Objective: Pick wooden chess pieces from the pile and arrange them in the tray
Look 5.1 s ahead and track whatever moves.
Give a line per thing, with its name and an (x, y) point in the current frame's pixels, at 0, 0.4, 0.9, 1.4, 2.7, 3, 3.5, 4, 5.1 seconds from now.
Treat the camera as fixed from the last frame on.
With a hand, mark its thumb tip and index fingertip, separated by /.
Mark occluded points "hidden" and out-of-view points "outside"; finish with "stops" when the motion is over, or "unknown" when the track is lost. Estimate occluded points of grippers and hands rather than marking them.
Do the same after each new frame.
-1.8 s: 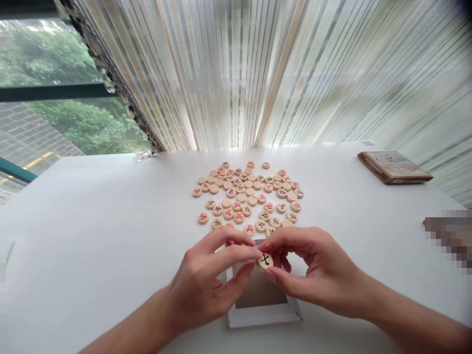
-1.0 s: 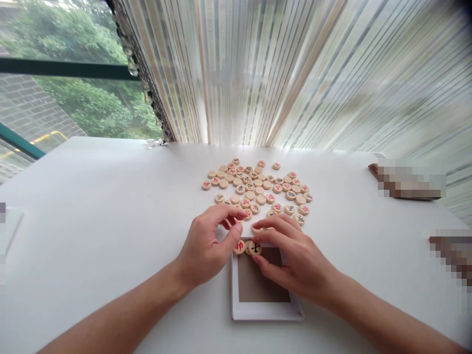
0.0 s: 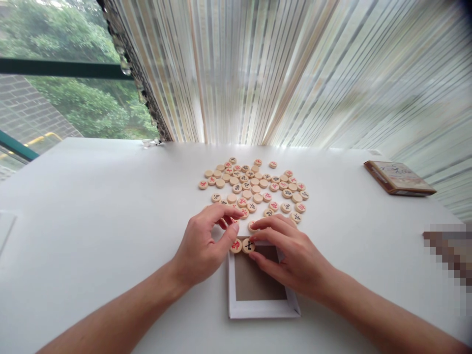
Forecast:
wooden chess piece with red 士 character: hidden hidden hidden hidden (254, 186) (256, 196) (259, 195) (260, 200) (258, 194)
left hand: (237, 223)/(243, 219) (234, 219)/(240, 214) (231, 215)/(235, 212) (233, 213)/(237, 214) (256, 188)/(253, 188) (262, 196)/(260, 191) (264, 199)/(263, 192) (264, 200)/(261, 195) (263, 199)/(263, 188)
right hand: (253, 250)/(251, 245) (259, 248)/(255, 241) (272, 227)/(269, 225) (301, 187)/(297, 188) (264, 190)/(254, 189) (261, 204)/(259, 194) (258, 203)/(258, 196) (258, 203)/(256, 195) (262, 194)/(255, 189)

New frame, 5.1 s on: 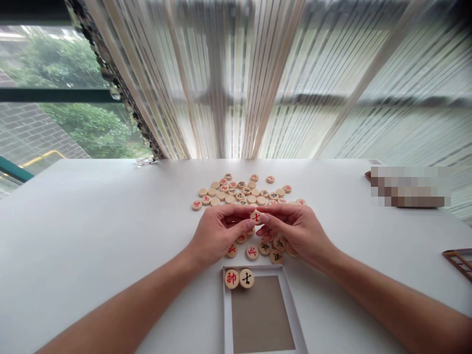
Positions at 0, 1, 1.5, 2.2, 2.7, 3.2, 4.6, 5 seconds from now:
right hand: (258, 219)/(252, 212) (254, 227)/(252, 227) (254, 235)/(254, 222) (255, 234)/(248, 218) (253, 233)/(252, 224) (254, 227)/(249, 223) (258, 220)/(248, 216) (253, 232)/(256, 214)

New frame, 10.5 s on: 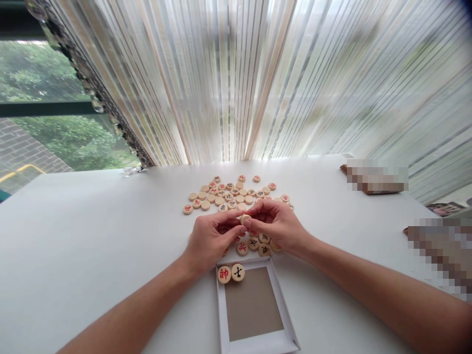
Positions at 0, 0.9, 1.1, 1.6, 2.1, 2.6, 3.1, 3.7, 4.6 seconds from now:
wooden chess piece with red 士 character: (246, 219) (252, 227) (260, 240) (258, 278) (252, 273) stops
left hand: (248, 229)/(249, 212) (245, 229)/(254, 227) (237, 225)/(250, 215) (232, 222)/(244, 217) (233, 223)/(245, 218) (233, 222)/(245, 218) (223, 213)/(232, 209) (218, 211)/(224, 209) (225, 216)/(231, 218)
right hand: (243, 223)/(249, 219) (251, 240)/(243, 233) (262, 249)/(256, 246) (264, 279)/(265, 286) (258, 274)/(266, 284) (266, 261)/(271, 266) (292, 188)/(291, 193) (278, 185)/(275, 186) (241, 177)/(242, 171)

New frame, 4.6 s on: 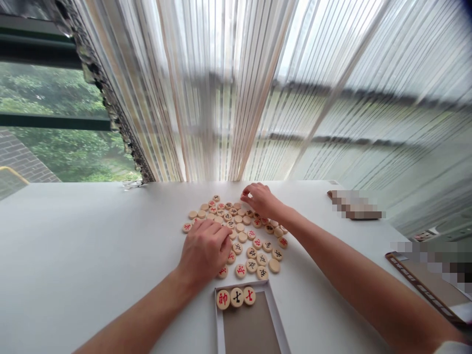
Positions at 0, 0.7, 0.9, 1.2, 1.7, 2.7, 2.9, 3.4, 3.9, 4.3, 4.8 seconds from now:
wooden chess piece with red 士 character: (245, 196) (249, 252) (252, 267) (252, 274) (251, 288) (253, 284) (254, 286) (255, 296) (257, 302) (253, 295) (248, 284)
left hand: (226, 235)/(231, 237) (249, 248)/(248, 248) (251, 262)/(248, 256) (248, 274)/(244, 263) (249, 291)/(249, 281) (252, 289)/(252, 266) (249, 297)/(257, 273) (253, 308)/(263, 286) (256, 311)/(263, 289) (254, 305)/(257, 279) (244, 290)/(245, 266)
right hand: (240, 196)/(241, 191) (245, 259)/(239, 238) (248, 268)/(241, 256) (251, 282)/(243, 266) (249, 299)/(250, 282) (251, 297)/(242, 268) (248, 315)/(246, 282) (246, 313)/(251, 306) (252, 327)/(256, 305) (253, 297)/(247, 299) (252, 296)/(250, 276)

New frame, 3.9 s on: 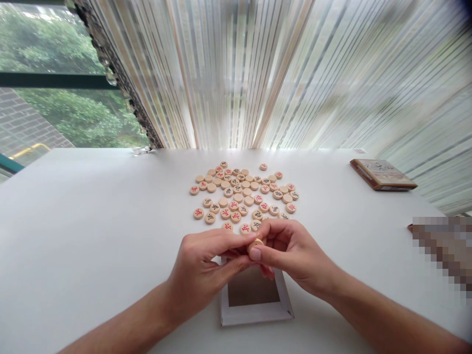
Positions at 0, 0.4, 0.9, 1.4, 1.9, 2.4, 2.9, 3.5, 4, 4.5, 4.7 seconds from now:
wooden chess piece with red 士 character: (256, 247) (252, 241) (248, 232) (250, 235) (251, 235) (251, 241) (254, 245) (257, 251) stops
left hand: (255, 256)/(263, 238) (254, 252)/(258, 230) (244, 240)/(247, 219) (246, 241)/(248, 226) (246, 242)/(250, 235) (250, 252)/(255, 231) (256, 259)/(261, 250) (255, 258)/(258, 244) (256, 260)/(258, 246) (259, 263)/(260, 245) (271, 276)/(265, 249)
right hand: (249, 266)/(255, 252) (252, 242)/(246, 245) (252, 244)/(251, 227) (251, 248)/(250, 228) (250, 246)/(249, 238) (247, 260)/(250, 251) (246, 261)/(260, 257) (251, 286)/(260, 252) (250, 263)/(261, 256) (249, 266)/(259, 260) (256, 258)/(262, 266)

